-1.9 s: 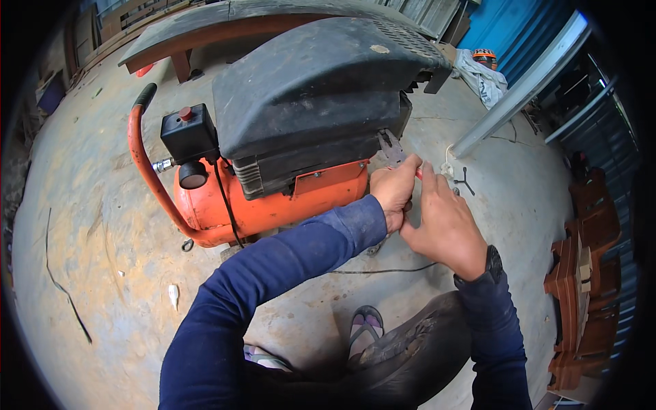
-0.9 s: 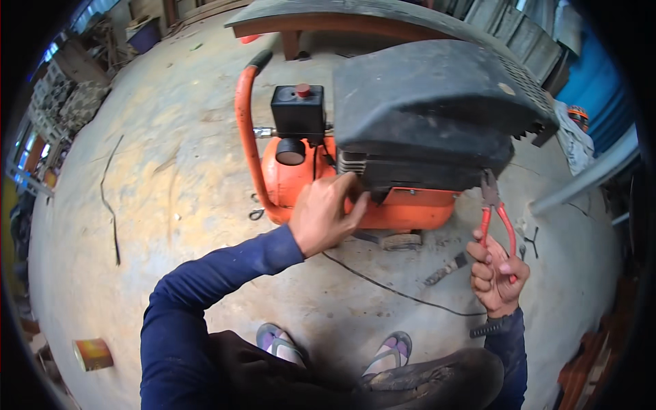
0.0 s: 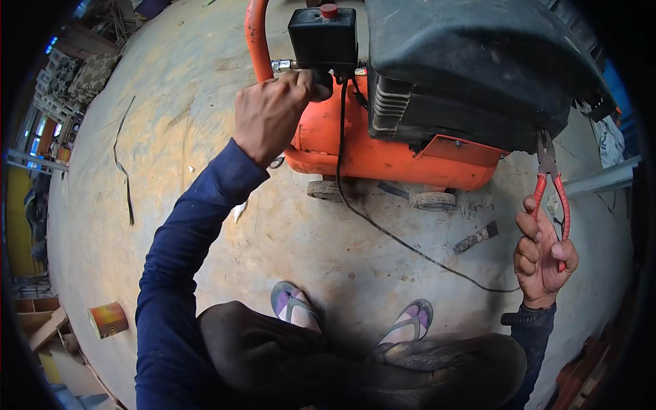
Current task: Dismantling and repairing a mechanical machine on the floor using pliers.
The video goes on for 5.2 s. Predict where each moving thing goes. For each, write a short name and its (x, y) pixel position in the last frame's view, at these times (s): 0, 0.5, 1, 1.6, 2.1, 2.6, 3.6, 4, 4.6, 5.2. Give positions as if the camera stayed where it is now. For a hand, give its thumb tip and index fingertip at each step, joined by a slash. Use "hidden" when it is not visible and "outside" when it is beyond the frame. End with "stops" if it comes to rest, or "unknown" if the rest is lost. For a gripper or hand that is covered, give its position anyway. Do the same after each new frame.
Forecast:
red-handled pliers: (548, 170) (550, 170) (551, 168) (550, 168) (546, 198) (544, 176) (542, 169) (544, 170) (542, 165) (545, 171)
left hand: (304, 87)/(300, 83) (304, 90)/(300, 87) (340, 146)/(324, 93) (335, 144)/(293, 94) (451, 221)/(435, 197) (557, 181)/(544, 200) (561, 186)/(556, 204) (564, 183)/(551, 201) (561, 177)/(558, 198) (571, 189)/(560, 205)
right hand: (554, 250)/(532, 200) (556, 249)/(532, 198) (560, 249)/(535, 195) (561, 246)/(535, 197) (541, 243)/(532, 211) (547, 219)/(558, 199) (528, 233)/(558, 204) (526, 232)/(560, 199) (525, 234)/(556, 199) (532, 239)/(542, 201)

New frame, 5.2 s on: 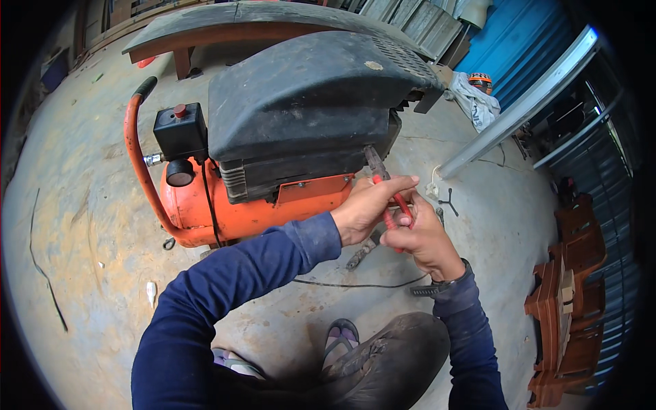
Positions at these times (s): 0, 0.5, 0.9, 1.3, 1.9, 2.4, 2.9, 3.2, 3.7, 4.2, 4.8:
red-handled pliers: (381, 176) (375, 184) (380, 177) (380, 174) (381, 174) (380, 172) (379, 175) (378, 174) (365, 203) (282, 324) (225, 298)
left hand: (412, 178)/(408, 195) (408, 192)/(404, 208) (411, 176)/(411, 196) (407, 164)/(412, 189) (403, 166)/(415, 177) (414, 158)/(413, 183) (407, 179)/(405, 199) (404, 181)/(408, 191) (389, 206)/(390, 219) (290, 336)/(283, 325) (234, 317)/(223, 308)
right hand: (387, 232)/(388, 199) (372, 242)/(383, 203) (373, 235)/(398, 192) (376, 239)/(403, 186) (392, 242)/(412, 191) (386, 238)/(409, 193) (378, 232)/(402, 195) (379, 234)/(406, 202) (360, 260)/(378, 214) (340, 276)/(344, 275) (361, 242)/(367, 242)

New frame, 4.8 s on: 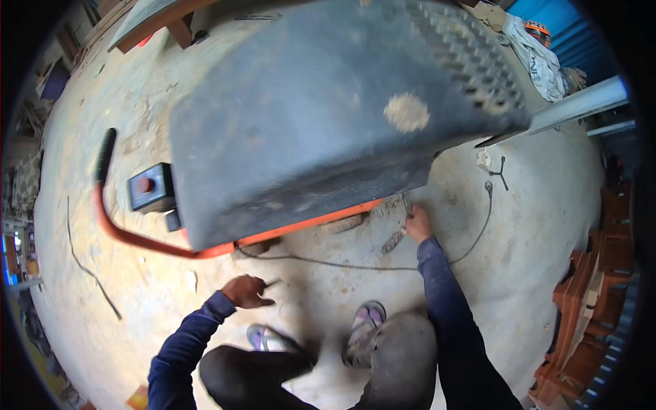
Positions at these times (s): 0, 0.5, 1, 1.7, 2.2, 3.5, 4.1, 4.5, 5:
red-handled pliers: (262, 286) outside hidden hidden hidden (364, 70) stops
flat metal multi-wrench: (407, 205) (502, 218) (614, 240) hidden hidden (301, 111) (321, 102) (321, 112) (314, 133)
left hand: (271, 305)/(262, 293) outside (562, 371)/outside unknown
right hand: (405, 217)/(411, 217) outside (619, 231)/(605, 251) unknown

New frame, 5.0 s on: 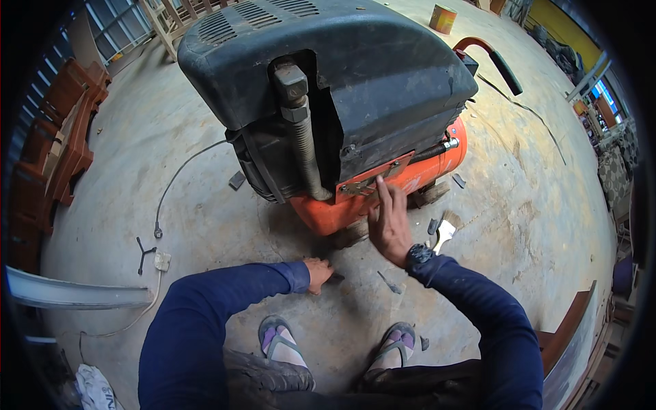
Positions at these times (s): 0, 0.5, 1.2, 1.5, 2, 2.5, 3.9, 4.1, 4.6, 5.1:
red-handled pliers: (330, 277) (309, 286) (321, 278) stops
flat metal multi-wrench: (369, 187) (329, 210) (406, 187) (401, 178) (380, 194) (374, 180) (338, 210) (317, 219) (286, 212) (357, 170)
left hand: (315, 290)/(325, 273) (309, 290)/(323, 278) (314, 287)/(320, 269) (330, 271)/(334, 257) (355, 200)/(370, 197) (344, 201)/(354, 190) (293, 222)/(299, 223) (298, 223)/(309, 238) (300, 212)/(289, 228) (339, 250)/(330, 228)
right hand: (375, 211)/(379, 179) (302, 232)/(320, 220) (425, 182)/(397, 185) (424, 222)/(412, 173) (414, 203)/(408, 187) (406, 186)/(395, 171) (315, 254)/(339, 213) (296, 248)/(301, 232) (313, 220)/(301, 190) (348, 178)/(356, 152)

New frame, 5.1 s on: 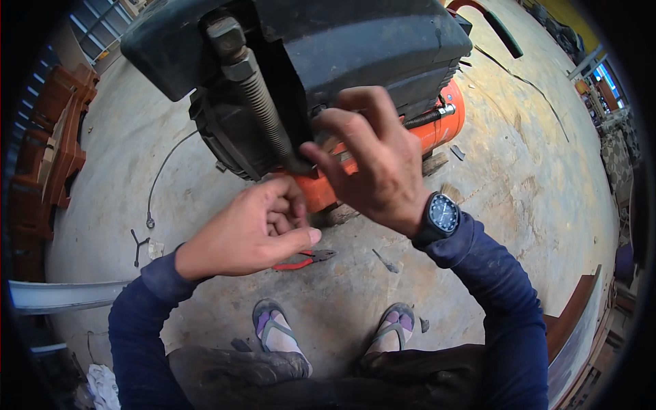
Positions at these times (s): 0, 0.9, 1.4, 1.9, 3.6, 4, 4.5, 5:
flat metal multi-wrench: (326, 138) (377, 142) (365, 149) (429, 122) (420, 114) (419, 123) (371, 154) (348, 200)
left hand: (313, 233)/(304, 207) (339, 227)/(337, 193) (350, 207)/(341, 163) (376, 215)/(372, 160) unknown
right hand: (318, 149)/(320, 116) (404, 121)/(406, 136) (394, 137)/(393, 151) (453, 124)/(453, 125) (449, 97)/(447, 91) (439, 117)/(438, 113) (360, 166)/(353, 163) (395, 142)/(400, 140)

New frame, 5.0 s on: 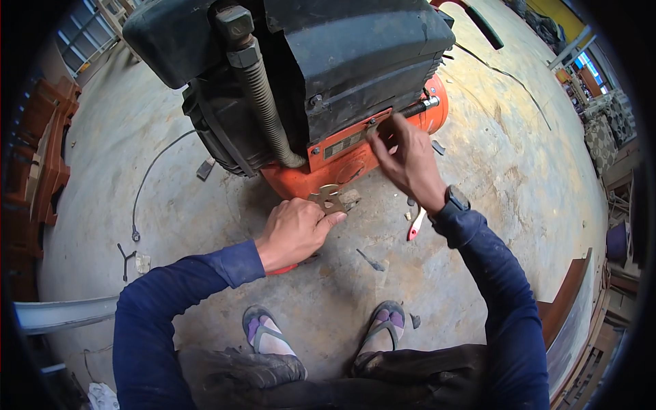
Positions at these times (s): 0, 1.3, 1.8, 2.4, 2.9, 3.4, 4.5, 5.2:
flat metal multi-wrench: (328, 201) (329, 202) (324, 199) (396, 120) (392, 112) (391, 112) (348, 157) (347, 123)
left hand: (343, 215)/(310, 232) (343, 226)/(310, 240) (337, 223)/(309, 239) (384, 218)/(373, 204) (350, 236)/(340, 227) (349, 238)/(339, 229) (333, 226)/(332, 214) (337, 242)/(339, 206)
right hand: (372, 141)/(377, 138) (383, 120)/(383, 127) (370, 120)/(372, 126) (419, 131)/(413, 126) (428, 102)/(412, 100) (426, 104)/(410, 98) (334, 186)/(361, 146) (341, 133)/(356, 103)

